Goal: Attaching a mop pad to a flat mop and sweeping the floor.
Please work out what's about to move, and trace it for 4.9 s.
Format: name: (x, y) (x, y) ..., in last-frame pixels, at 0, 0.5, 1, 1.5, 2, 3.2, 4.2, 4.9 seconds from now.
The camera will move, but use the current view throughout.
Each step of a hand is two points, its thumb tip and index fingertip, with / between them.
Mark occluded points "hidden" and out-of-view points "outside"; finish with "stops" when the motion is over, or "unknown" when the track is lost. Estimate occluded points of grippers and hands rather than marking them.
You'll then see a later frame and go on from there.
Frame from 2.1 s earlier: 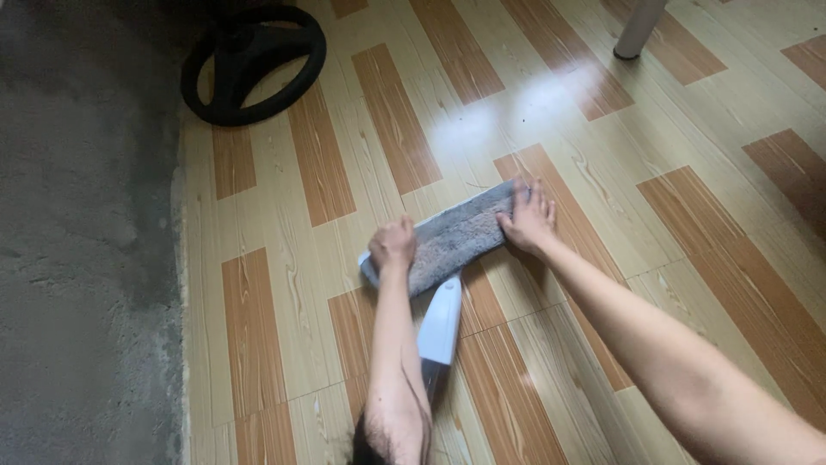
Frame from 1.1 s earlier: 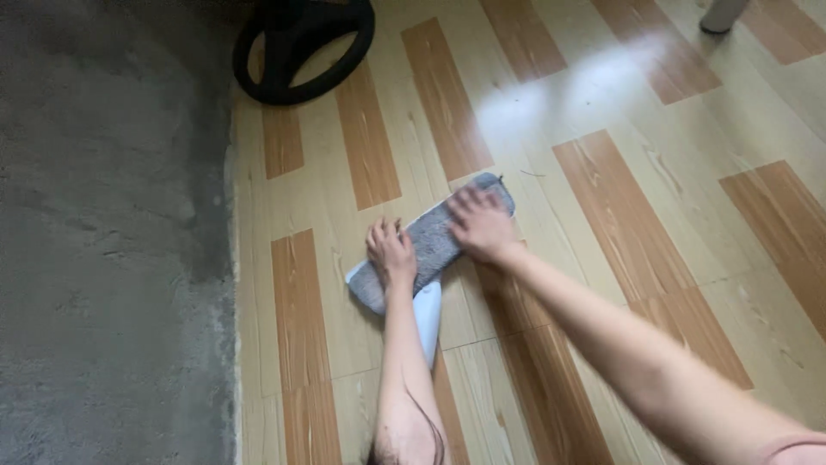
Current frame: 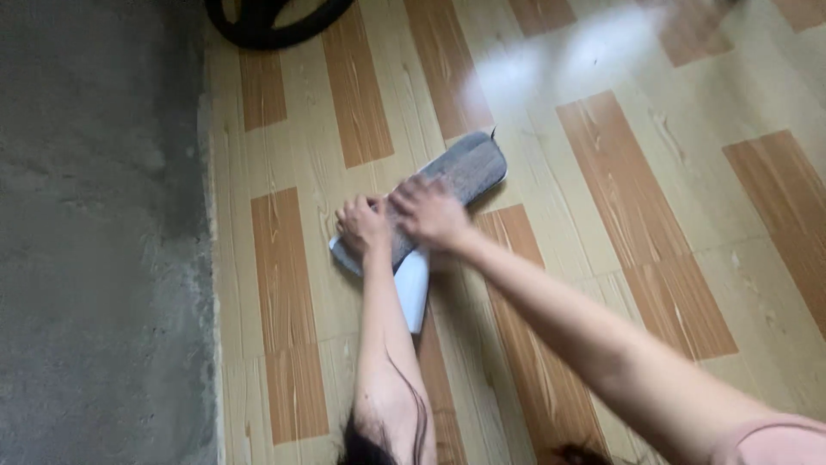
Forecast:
flat spray mop: (412, 287) (402, 311) (409, 288) (395, 297) (393, 298) (407, 299) (419, 314) (416, 312)
gray mop pad: (419, 203) (421, 212) (410, 212) (409, 208) (406, 210) (422, 210) (422, 229) (420, 228)
left hand: (378, 198)/(370, 204) (339, 219)/(332, 224) (337, 214)/(315, 235) (337, 236)/(341, 248) (344, 233)/(321, 235) (353, 207)/(355, 225) (357, 218)/(364, 234) (359, 216)/(363, 232)
right hand: (396, 217)/(391, 188) (368, 271)/(355, 242) (433, 193)/(443, 157) (372, 266)/(359, 235) (377, 262)/(364, 240) (394, 253)/(380, 224) (387, 196)/(400, 207) (417, 179)/(425, 182)

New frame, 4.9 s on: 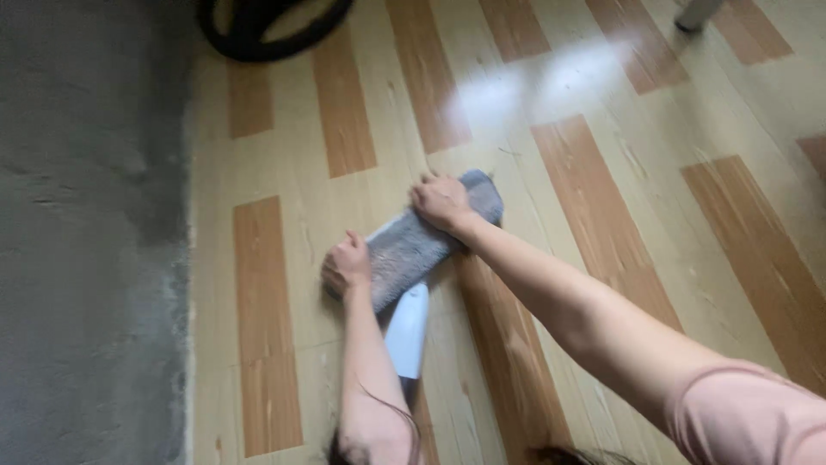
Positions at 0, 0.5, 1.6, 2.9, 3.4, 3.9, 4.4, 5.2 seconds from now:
flat spray mop: (408, 329) (406, 325) (391, 357) (277, 82) hidden hidden hidden hidden
gray mop pad: (413, 243) (405, 238) (391, 240) (418, 19) hidden hidden hidden hidden
left hand: (350, 230)/(354, 246) (346, 226)/(352, 247) (311, 269)/(300, 288) (277, 174)/(258, 166) unknown
right hand: (411, 193)/(419, 196) (411, 247)/(409, 212) (425, 364)/(369, 348) (321, 3)/outside unknown

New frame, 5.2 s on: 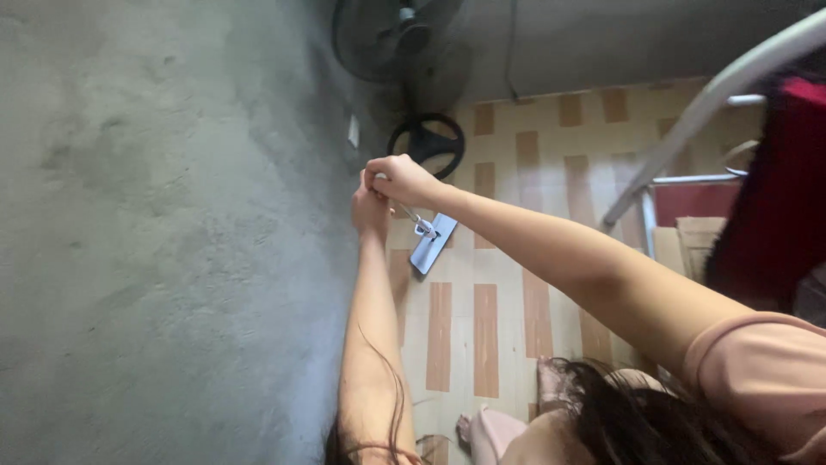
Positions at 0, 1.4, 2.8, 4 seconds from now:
flat spray mop: (416, 220) (382, 244) (422, 234) (422, 234)
left hand: (382, 179)/(384, 171) (325, 213)/(313, 197) outside outside
right hand: (377, 183)/(371, 185) (323, 219)/(319, 195) (343, 408)/(312, 398) outside

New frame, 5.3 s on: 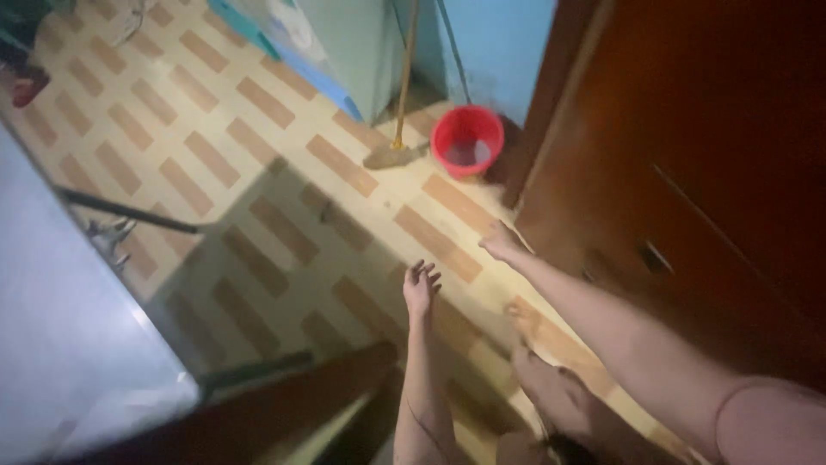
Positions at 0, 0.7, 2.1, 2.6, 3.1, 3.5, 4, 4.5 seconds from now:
red plastic bucket: (466, 141) (466, 141) (492, 204) (475, 226) (433, 249) (436, 267) (429, 283) (440, 291)
left hand: (424, 268)/(422, 258) (393, 261)/(389, 255) (417, 250)/(402, 249) (415, 268)/(400, 259) (398, 297)/(384, 293) (397, 314)/(386, 310) (392, 317)/(390, 310) (398, 326)/(391, 314)
right hand: (480, 243)/(491, 222) (456, 245)/(473, 244) (479, 270)/(483, 265) (489, 280)/(490, 276) (474, 283)/(475, 279) (470, 295)/(468, 292) (469, 301)/(469, 299) (476, 306)/(474, 306)

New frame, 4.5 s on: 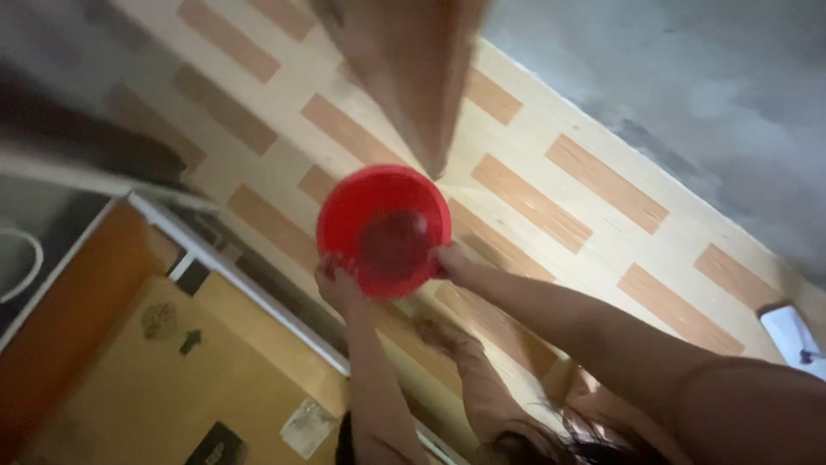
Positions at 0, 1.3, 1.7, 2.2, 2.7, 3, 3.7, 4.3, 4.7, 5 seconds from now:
red plastic bucket: (385, 230) (706, 245) (700, 231) (722, 261) stops
brown wooden door: (407, 71) (407, 71) (407, 71) (407, 71) (407, 71) (407, 71) outside outside outside outside
left hand: (341, 268)/(334, 255) (656, 229)/(657, 217) (664, 223)/(662, 213) (669, 166)/(652, 155) (483, 109)/(465, 98) (362, 105)/(348, 96) (375, 69)/(369, 64) (384, 73)/(380, 66) (408, 59)/(405, 36) (425, 68)/(424, 40)
right hand: (432, 254)/(430, 254) (668, 290)/(665, 292) (674, 281)/(670, 279) (760, 299)/(738, 284) (663, 235)/(666, 234) (588, 160)/(585, 152) (469, 121)/(488, 76) (433, 77)/(456, 3) (465, 70)/outside (495, 80)/(552, 13)

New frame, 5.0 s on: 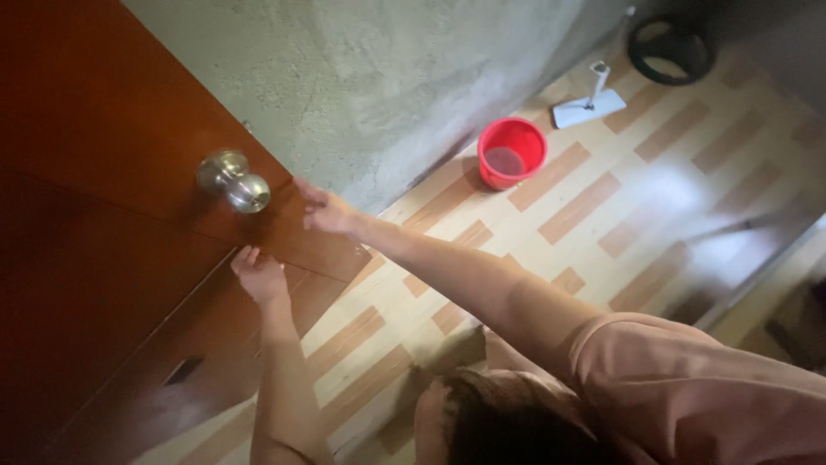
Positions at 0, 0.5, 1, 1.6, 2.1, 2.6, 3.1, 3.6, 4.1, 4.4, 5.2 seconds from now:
brown wooden door: (136, 232) (471, 165) stops
wooden-handled broom: (40, 408) (40, 408) (40, 408) (40, 408) (40, 408) (167, 350) (152, 348) (170, 368) outside outside outside
left hand: (265, 255)/(247, 245) (264, 267)/(230, 247) (234, 301)/(211, 296) (246, 331)/(226, 330) (257, 337)/(245, 340) (258, 344)/(238, 349) (237, 359)/(220, 366) (245, 439)/(243, 446) outside (448, 433)/(460, 433) (508, 442)/(500, 439)
right hand: (307, 226)/(294, 177) (308, 234)/(290, 191) (293, 251)/(278, 211) (271, 287)/(253, 262) (283, 293)/(256, 297) (259, 292)/(238, 296) (260, 281)/(259, 276) (228, 357)/(224, 354) outside outside outside

